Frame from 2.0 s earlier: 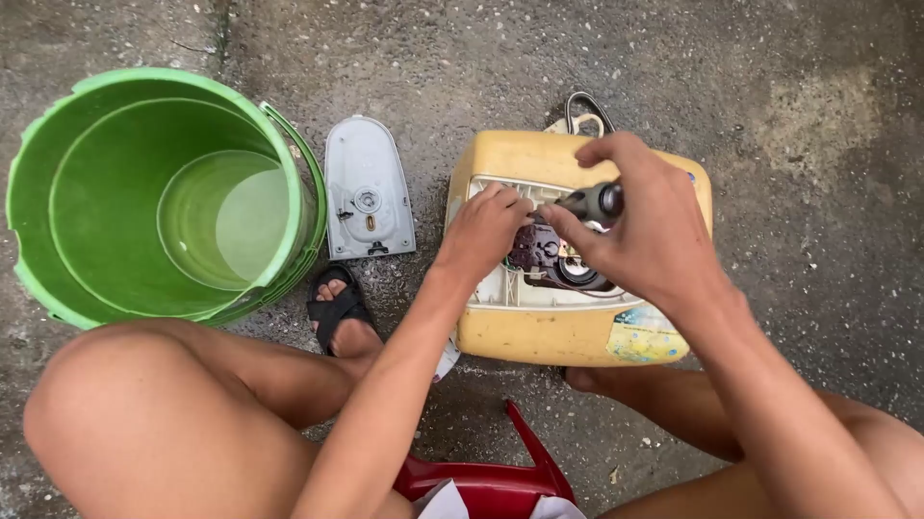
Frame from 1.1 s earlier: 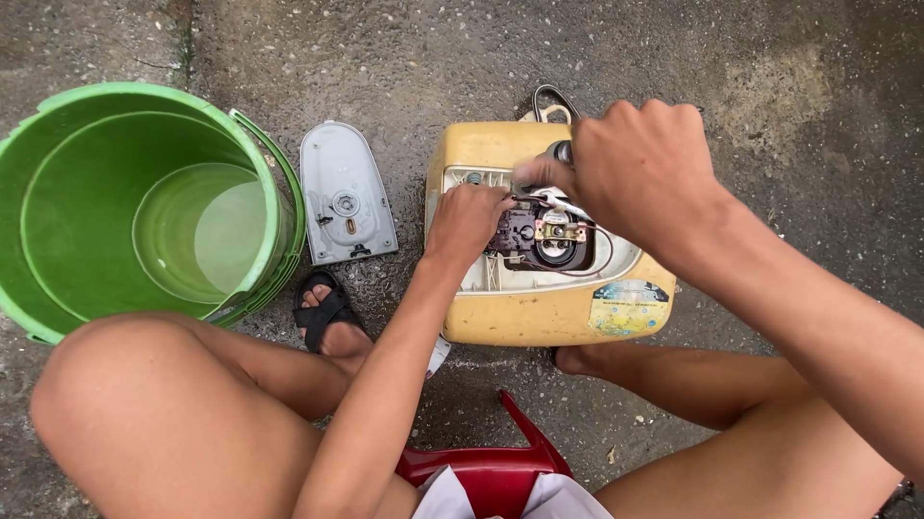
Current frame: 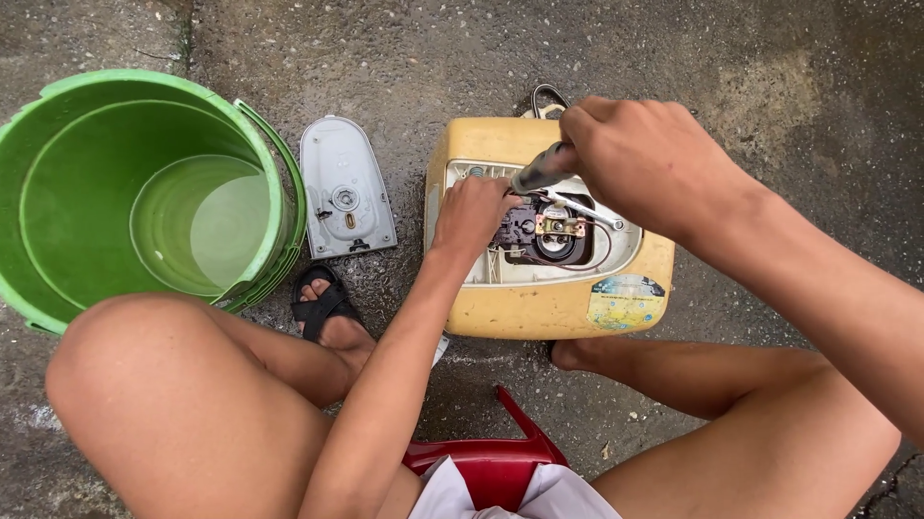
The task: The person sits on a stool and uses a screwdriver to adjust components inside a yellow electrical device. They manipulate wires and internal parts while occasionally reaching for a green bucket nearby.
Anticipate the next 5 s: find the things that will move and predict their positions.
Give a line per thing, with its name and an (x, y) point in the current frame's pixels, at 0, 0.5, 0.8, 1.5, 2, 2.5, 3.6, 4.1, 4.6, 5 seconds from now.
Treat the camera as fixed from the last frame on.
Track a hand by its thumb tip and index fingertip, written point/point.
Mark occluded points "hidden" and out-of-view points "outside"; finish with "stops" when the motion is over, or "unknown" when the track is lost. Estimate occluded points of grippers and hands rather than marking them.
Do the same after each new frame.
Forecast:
screwdriver with gray and black handle: (533, 174) (527, 170) (527, 172) (533, 179) (531, 170) (520, 171) (531, 180) (524, 172) (540, 180) (503, 165)
left hand: (522, 206)/(511, 187) (520, 205)/(506, 194) (519, 204)/(500, 196) (519, 205)/(509, 196) (517, 208)/(510, 186) (517, 202)/(506, 193) (508, 198)/(513, 192) (501, 198)/(499, 180) stops
right hand: (550, 160)/(596, 161) (552, 141)/(564, 167) (567, 169)/(537, 140) (542, 151)/(625, 156) (535, 172)/(597, 141) (522, 173)/(554, 157) (553, 216)/(546, 138) (537, 178)/(563, 161) (556, 192)/(563, 180) (489, 163)/(517, 138)

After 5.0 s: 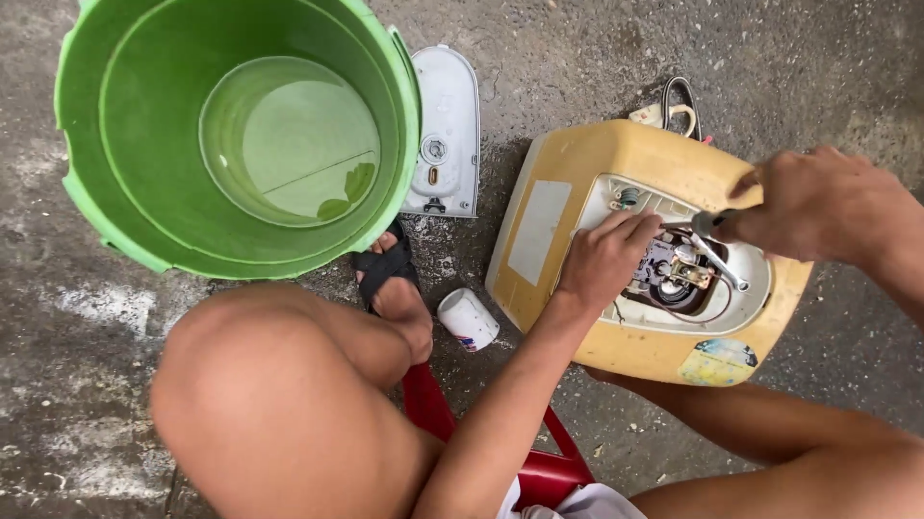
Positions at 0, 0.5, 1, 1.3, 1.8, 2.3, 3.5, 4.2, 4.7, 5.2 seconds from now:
screwdriver with gray and black handle: (707, 223) (712, 230) (729, 233) (764, 262) (696, 263) (888, 369) (889, 384) (851, 377) (845, 374) (835, 376)
left hand: (654, 231)/(659, 218) (646, 231)/(663, 218) (662, 230)/(672, 219) (665, 244)/(672, 225) (657, 229)/(681, 220) (702, 254)/(693, 239) (693, 292)/(687, 284) (689, 281)/(672, 280) (698, 293)/(674, 288) (687, 287)/(674, 283)
right hand: (702, 222)/(730, 193) (750, 228)/(753, 230) (725, 258)/(733, 234) (769, 282)/(769, 252) (692, 285)/(688, 243) (886, 356)/(882, 316) (892, 391)/(895, 346) (858, 382)/(850, 341) (858, 379)/(848, 338) (851, 379)/(840, 340)

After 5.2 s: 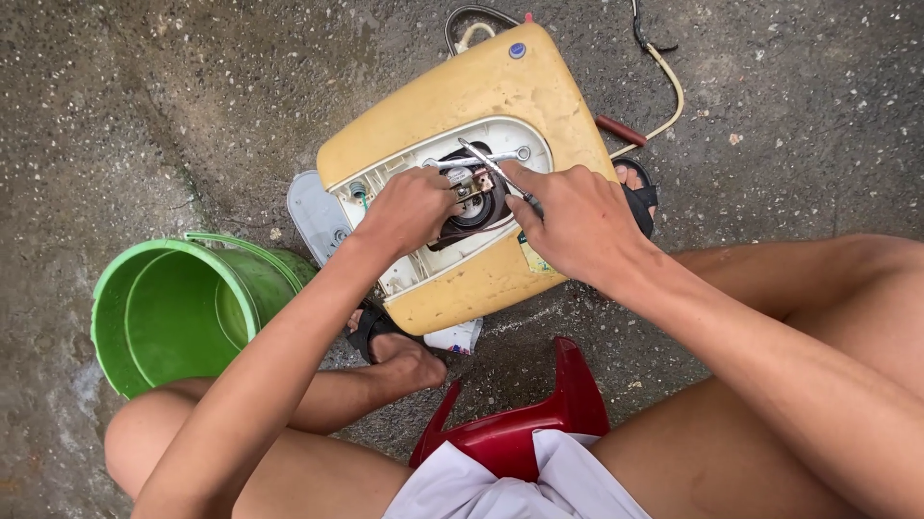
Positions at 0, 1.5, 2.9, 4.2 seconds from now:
left hand: (456, 207)/(443, 213) (465, 214)/(447, 215) (467, 213)/(452, 217) (452, 223)/(451, 246)
right hand: (524, 195)/(511, 164) (535, 198)/(525, 162) (535, 204)/(530, 174) (515, 215)/(524, 175)

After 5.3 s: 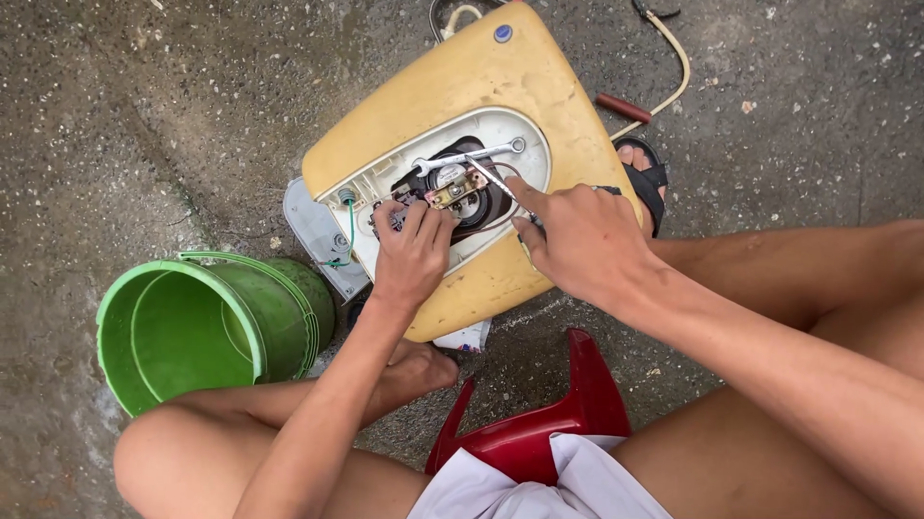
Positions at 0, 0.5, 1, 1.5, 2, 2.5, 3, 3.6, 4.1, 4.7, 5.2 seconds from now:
screwdriver with gray and black handle: (531, 218) (541, 190) (544, 187) (536, 191) (533, 184) (537, 190) (541, 185) stops
left hand: (451, 214)/(445, 218) (464, 214)/(450, 219) (467, 214)/(453, 221) (463, 221)/(448, 227) (462, 215)/(448, 222) (463, 180)/(453, 179) (470, 201)/(463, 204) (462, 214)/(467, 210) (471, 216)/(473, 210) stops
right hand: (526, 222)/(520, 197) (541, 198)/(538, 169) (543, 191)/(529, 155) (534, 191)/(521, 160) (528, 189)/(522, 170) (532, 194)/(526, 167) (531, 196)/(528, 179) (535, 193)/(529, 174) (537, 189)/(534, 183) (538, 189)/(528, 173) (535, 190)/(533, 185)

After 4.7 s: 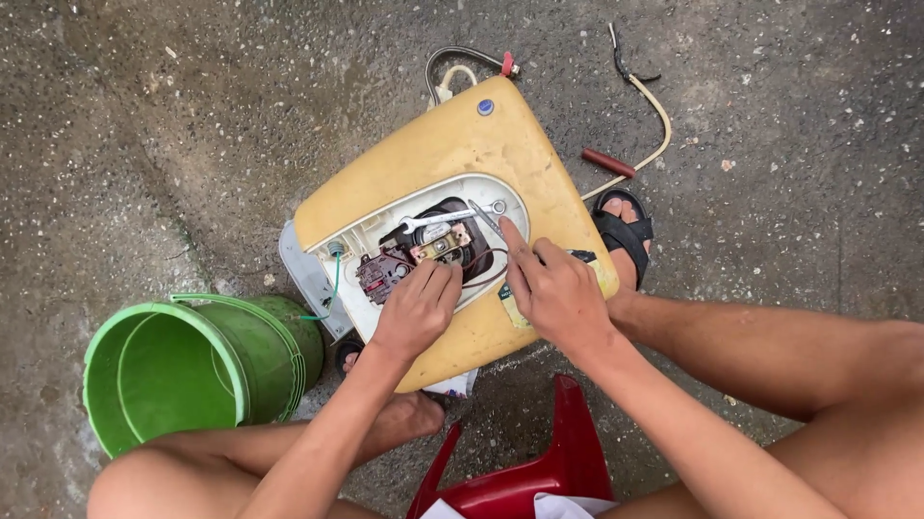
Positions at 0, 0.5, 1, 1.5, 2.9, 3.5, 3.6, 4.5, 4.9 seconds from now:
screwdriver with gray and black handle: (517, 248) (517, 247) (520, 250) (517, 251) (518, 254) (519, 256) (519, 255) (538, 258) (551, 254)
left hand: (452, 271)/(455, 271) (451, 271)/(454, 270) (452, 275)/(457, 272) (450, 276)/(458, 273) (449, 265)/(451, 267) (448, 266)/(438, 242) (448, 270)/(436, 249) (335, 353)/(327, 350) (336, 302)/(333, 304)
right hand: (512, 256)/(504, 239) (509, 256)/(509, 250) (515, 255)/(505, 231) (515, 256)/(502, 225) (514, 260)/(501, 229) (516, 260)/(502, 227) (517, 261)/(504, 227) (520, 254)/(522, 219) (535, 248)/(538, 210)

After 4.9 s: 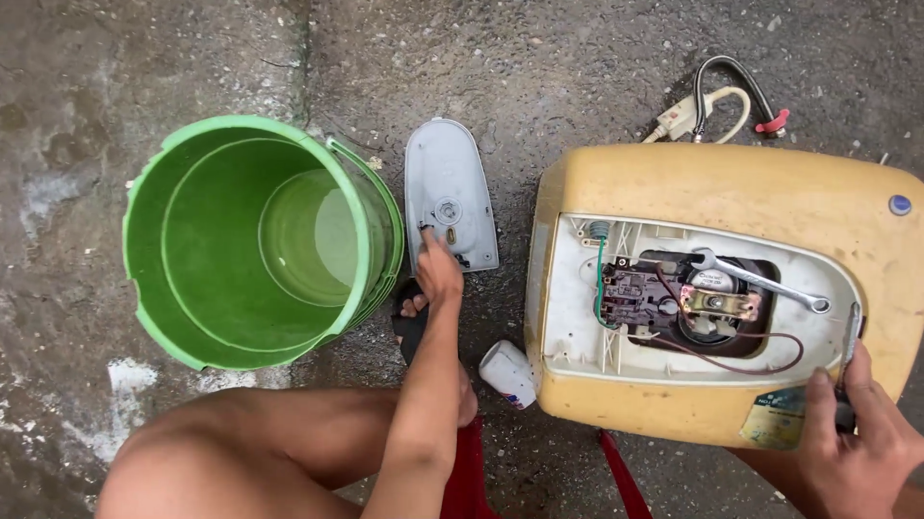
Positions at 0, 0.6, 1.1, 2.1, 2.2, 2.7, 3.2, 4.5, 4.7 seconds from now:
screwdriver with gray and black handle: (843, 396) (842, 392) (844, 394) (829, 401) (829, 399) (830, 403) (828, 397) (674, 440) (692, 447)
small metal screw: hidden hidden hidden (643, 383) (648, 392) (686, 367) (627, 361) (618, 410) (630, 416)
left hand: (442, 239)/(435, 236) (438, 239)/(429, 232) (453, 282)/(446, 276) (664, 397)/(650, 365) (666, 404)/(654, 377) (690, 381)/(690, 363) (626, 380)/(623, 358) (605, 405)/(611, 393) (630, 419)/(625, 404)
right hand: (823, 376)/(857, 341) (823, 371)/(851, 337) (825, 373)/(859, 337) (812, 381)/(845, 345) (812, 382)/(847, 346) (806, 384)/(843, 346) (809, 384)/(842, 348) (615, 423)/(620, 400) (631, 429)/(639, 413)

